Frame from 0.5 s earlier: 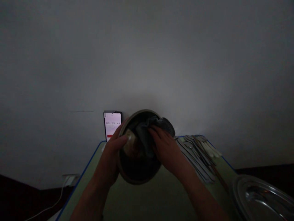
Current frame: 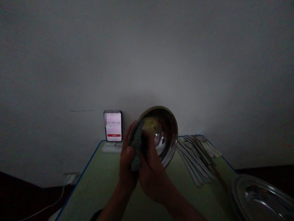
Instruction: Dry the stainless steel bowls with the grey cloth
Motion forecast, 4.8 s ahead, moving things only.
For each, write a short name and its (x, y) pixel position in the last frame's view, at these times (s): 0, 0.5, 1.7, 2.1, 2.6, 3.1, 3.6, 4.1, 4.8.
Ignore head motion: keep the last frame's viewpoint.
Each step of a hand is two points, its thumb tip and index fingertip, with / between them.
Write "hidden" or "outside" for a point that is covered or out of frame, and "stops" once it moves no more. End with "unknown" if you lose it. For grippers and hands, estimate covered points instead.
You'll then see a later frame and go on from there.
grey cloth: (137, 145) (139, 141) (157, 126) (131, 144) (152, 132) (139, 157) (178, 124) (177, 128) (177, 132)
stainless steel bowl: (134, 139) (129, 132) (144, 142) (135, 132) (154, 141) (137, 136) (148, 144) (151, 143) (154, 152)
right hand: (135, 148)/(137, 131) (133, 153)/(131, 141) (152, 143)/(150, 128) (127, 167)/(115, 148) (145, 143)/(134, 140) (147, 169)/(134, 162) (175, 131)/(169, 128) (174, 132)/(170, 137) (175, 141)/(170, 138)

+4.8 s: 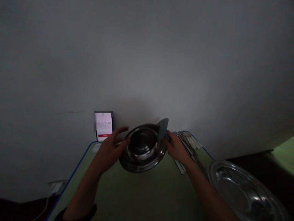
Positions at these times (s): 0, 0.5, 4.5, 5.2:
grey cloth: (163, 128) (146, 133) (156, 176) (156, 176)
stainless steel bowl: (142, 147) (140, 160) (171, 159) (161, 169)
stack of stainless steel bowls: (243, 192) (243, 192) (241, 189) (168, 144)
left hand: (132, 138)/(131, 131) (136, 141)/(140, 137) (156, 141)/(159, 140) (142, 140)/(149, 139)
right hand: (161, 137)/(157, 134) (150, 143)/(145, 133) (227, 156)/(221, 152) (175, 129)/(176, 128)

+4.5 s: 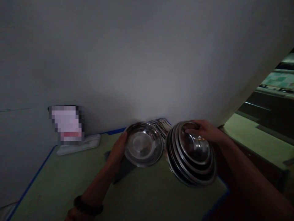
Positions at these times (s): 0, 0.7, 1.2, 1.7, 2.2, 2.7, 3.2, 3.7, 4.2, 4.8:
grey cloth: (123, 169) (123, 169) (123, 169) (123, 169) (123, 169) (123, 169) (123, 169) (123, 169) (120, 164) (126, 155)
stainless steel bowl: (143, 144) (136, 156) hidden hidden hidden hidden hidden hidden hidden hidden
stack of stainless steel bowls: (192, 152) (138, 130) (136, 133) (138, 138) (181, 149) (197, 156) (193, 158) (194, 163) stops
left hand: (128, 131)/(133, 130) (114, 133)/(122, 130) (114, 129)/(126, 129) unknown
right hand: (186, 132)/(183, 130) (147, 118)/(148, 116) (148, 119)/(143, 118) (150, 127)/(146, 123) (186, 135)/(181, 127) (196, 142)/(192, 139) (184, 142)/(183, 135) (175, 139)/(169, 132) (126, 155)/(130, 141) (138, 142)/(137, 141)

